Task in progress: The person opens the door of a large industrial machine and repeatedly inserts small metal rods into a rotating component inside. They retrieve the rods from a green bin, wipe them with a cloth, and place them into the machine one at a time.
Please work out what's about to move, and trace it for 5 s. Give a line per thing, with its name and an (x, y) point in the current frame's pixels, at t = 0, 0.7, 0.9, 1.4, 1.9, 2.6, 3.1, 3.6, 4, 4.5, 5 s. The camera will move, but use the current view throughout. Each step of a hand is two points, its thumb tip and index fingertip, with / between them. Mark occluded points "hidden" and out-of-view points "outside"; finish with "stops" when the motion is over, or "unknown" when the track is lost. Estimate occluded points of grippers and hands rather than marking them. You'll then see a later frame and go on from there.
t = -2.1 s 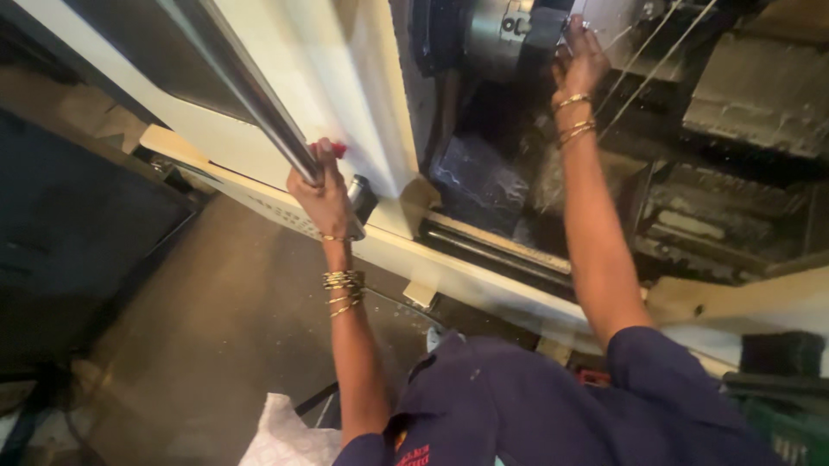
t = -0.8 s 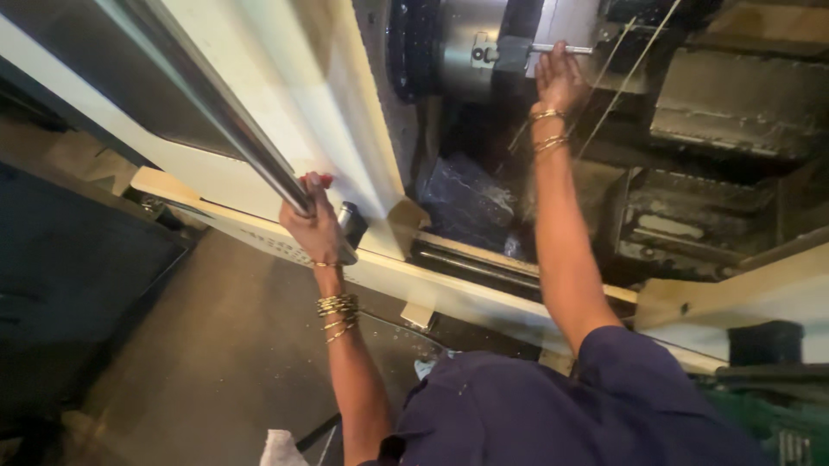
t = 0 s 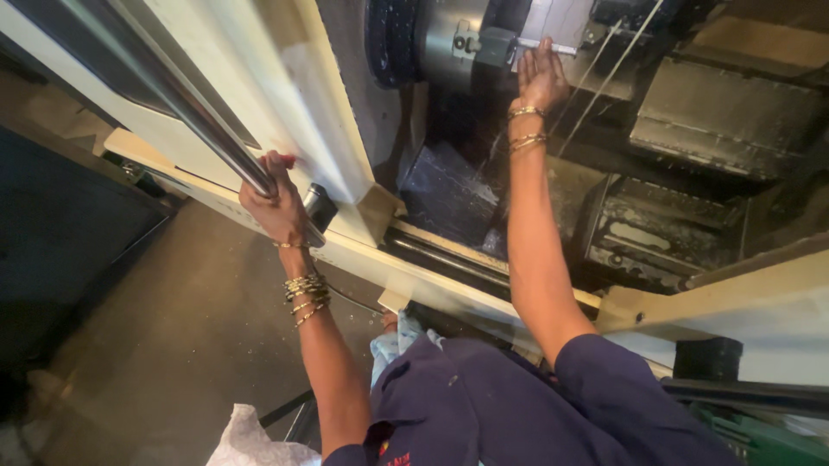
cream sliding machine door with window: (181, 104) (166, 85) (177, 88) (196, 91) (226, 105) (288, 115) (403, 136) (476, 131) (460, 129) (460, 178) (460, 178)
small metal rod: (547, 45) (509, 52) (481, 85) (481, 85) (481, 85) (481, 85) hidden hidden hidden hidden hidden
left hand: (270, 151)/(288, 161) (274, 149)/(288, 155) (277, 154)/(291, 161) (302, 153)/(314, 169) (284, 133)/(303, 156) (350, 162)/(366, 183) (486, 220)/(489, 231) (571, 240)/(570, 250) (563, 245)/(559, 233) (490, 329)/(485, 300) (394, 439)/(377, 405)
right hand: (544, 46)/(546, 42) (549, 49)/(552, 48) (534, 58)/(540, 57) (593, 354)/(600, 354) outside (709, 358)/(731, 388) outside outside outside outside outside

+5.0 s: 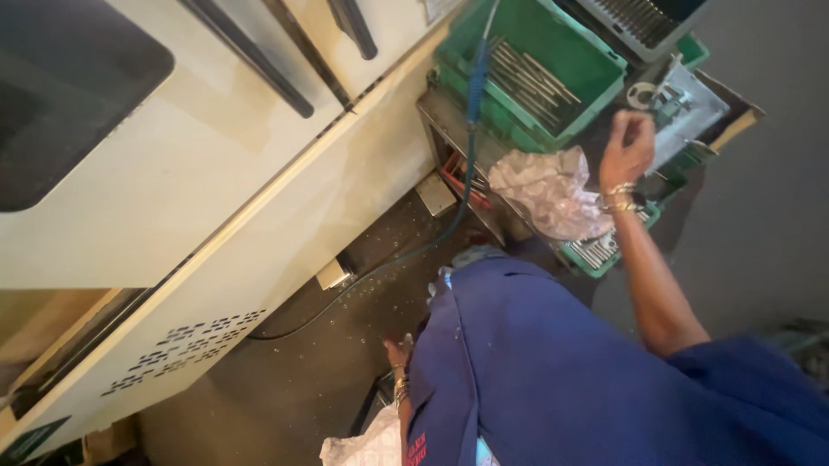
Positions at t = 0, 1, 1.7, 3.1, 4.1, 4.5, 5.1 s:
pale pink cloth: (551, 190) (537, 205) (564, 213) stops
black cloth: (593, 149) (593, 149) (676, 106) (659, 133) stops
orange utility knife: hidden hidden hidden (598, 153) (490, 224) (467, 211) (589, 118)
left hand: (414, 314)/(384, 316) (428, 296)/(418, 301) (434, 283)/(422, 290) (426, 296)/(415, 300) (425, 232)/(427, 227) (466, 220)/(472, 215) (456, 220)/(463, 212)
right hand: (619, 111)/(622, 119) (551, 191)/(567, 169) (728, 104)/(729, 94) (623, 145)/(624, 144) (458, 190)/(448, 198) (458, 172)/(446, 182) (586, 120)/(596, 101)

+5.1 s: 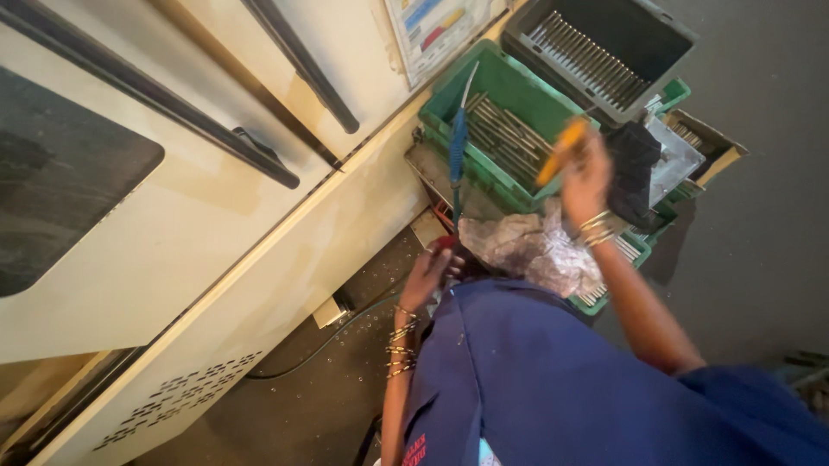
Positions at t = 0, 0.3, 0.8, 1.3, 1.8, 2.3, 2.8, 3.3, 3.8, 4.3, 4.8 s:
cream sliding machine door with window: (117, 162) (117, 162) (117, 162) (117, 162) (117, 162) (117, 162) (117, 162) (117, 162) (117, 162) (54, 166) (55, 170)
pale pink cloth: (534, 250) (534, 250) (534, 250) (520, 254) (593, 187) (539, 221) (543, 223) (539, 250) stops
orange utility knife: (561, 153) (613, 167) (582, 197) (582, 213) stops
left hand: (447, 251)/(453, 242) (434, 254)/(439, 251) (428, 263)/(436, 261) (421, 270)/(430, 268) (414, 275)/(422, 275) (407, 285)/(418, 288) (387, 304)/(394, 300) (354, 311)/(357, 301) (253, 241)/(238, 224) (92, 49)/(20, 27) (101, 78)/(151, 78)
right hand: (562, 150)/(569, 132) (608, 159)/(624, 151) (569, 191)/(605, 175) (519, 270)/(507, 249) (598, 172)/(622, 157) (534, 233)/(539, 217) (534, 213)/(537, 193) (562, 179)/(575, 177) (495, 164)/(508, 146) (481, 167)/(511, 175) (481, 161)/(502, 180)

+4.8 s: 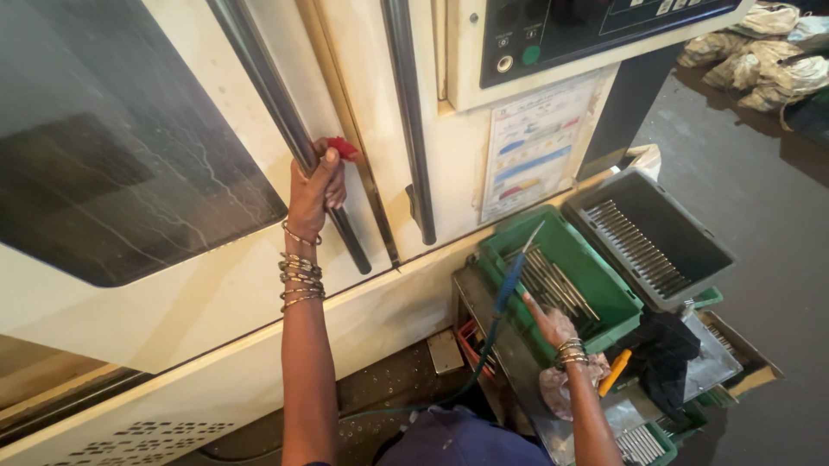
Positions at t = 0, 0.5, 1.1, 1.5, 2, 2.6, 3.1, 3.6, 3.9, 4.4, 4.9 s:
cream sliding machine door with window: (207, 188) (212, 175) (155, 234) (88, 307) (26, 328) (71, 354) (12, 333) (28, 313) (92, 327) (68, 307) (22, 322)
small metal rod: hidden hidden hidden hidden hidden hidden hidden hidden hidden (527, 245) (392, 276)
left hand: (333, 149)/(352, 158) (327, 141)/(333, 146) (231, 189)/(207, 190) (114, 228)/(98, 230) (126, 284)/(108, 295) (119, 367)/(113, 374) (49, 266)/(43, 269) (31, 268)/(30, 274) (36, 311)/(52, 316) (51, 262)/(52, 267) (77, 270)/(85, 278)
right hand: (527, 297)/(539, 320) (546, 316)/(536, 294) (547, 304)/(564, 324) (533, 305)/(555, 328) (555, 297)/(560, 293) (580, 291)/(591, 289) (586, 309)/(594, 313) (597, 289)/(605, 283) (599, 273)/(611, 265) (536, 250)/(522, 234) (390, 270)/(382, 269)

